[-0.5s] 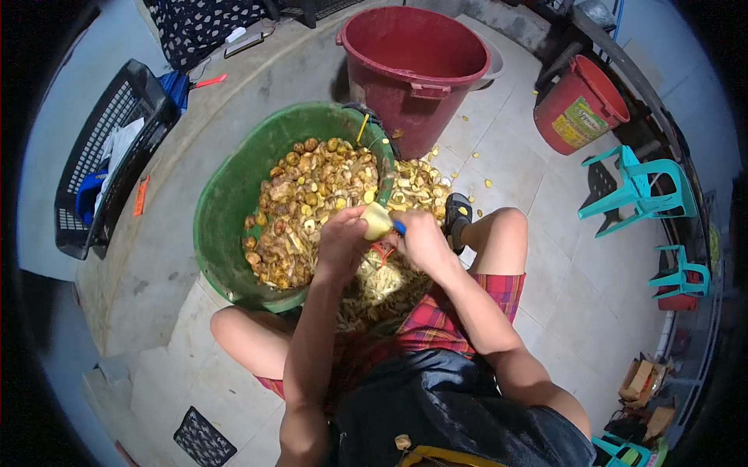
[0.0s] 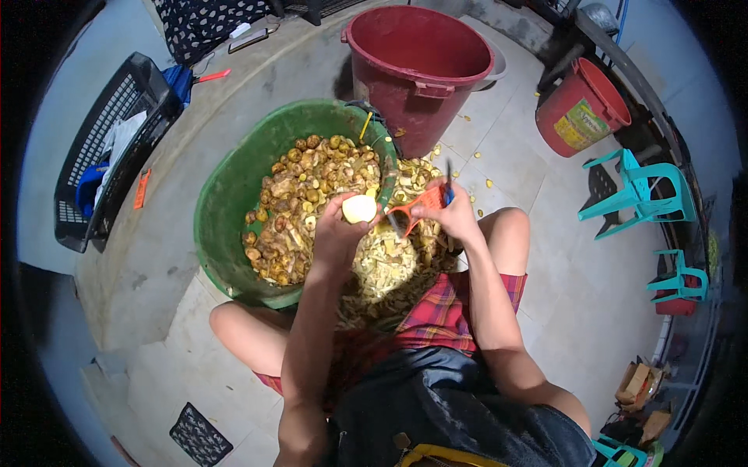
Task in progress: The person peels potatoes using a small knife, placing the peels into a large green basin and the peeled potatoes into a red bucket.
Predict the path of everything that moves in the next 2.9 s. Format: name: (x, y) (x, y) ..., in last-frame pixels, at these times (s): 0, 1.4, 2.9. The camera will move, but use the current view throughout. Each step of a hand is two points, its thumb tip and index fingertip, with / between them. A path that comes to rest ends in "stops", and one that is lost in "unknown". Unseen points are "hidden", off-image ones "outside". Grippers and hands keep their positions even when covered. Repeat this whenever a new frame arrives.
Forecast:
peeled potato: (359, 209) (386, 224) (391, 226)
small blue-handled knife: (449, 190) (453, 179) (459, 175)
orange vegetable peeler: (418, 207) (420, 196) (428, 189)
left hand: (370, 218)/(358, 194) (389, 239)/(387, 212) (392, 248)/(388, 210)

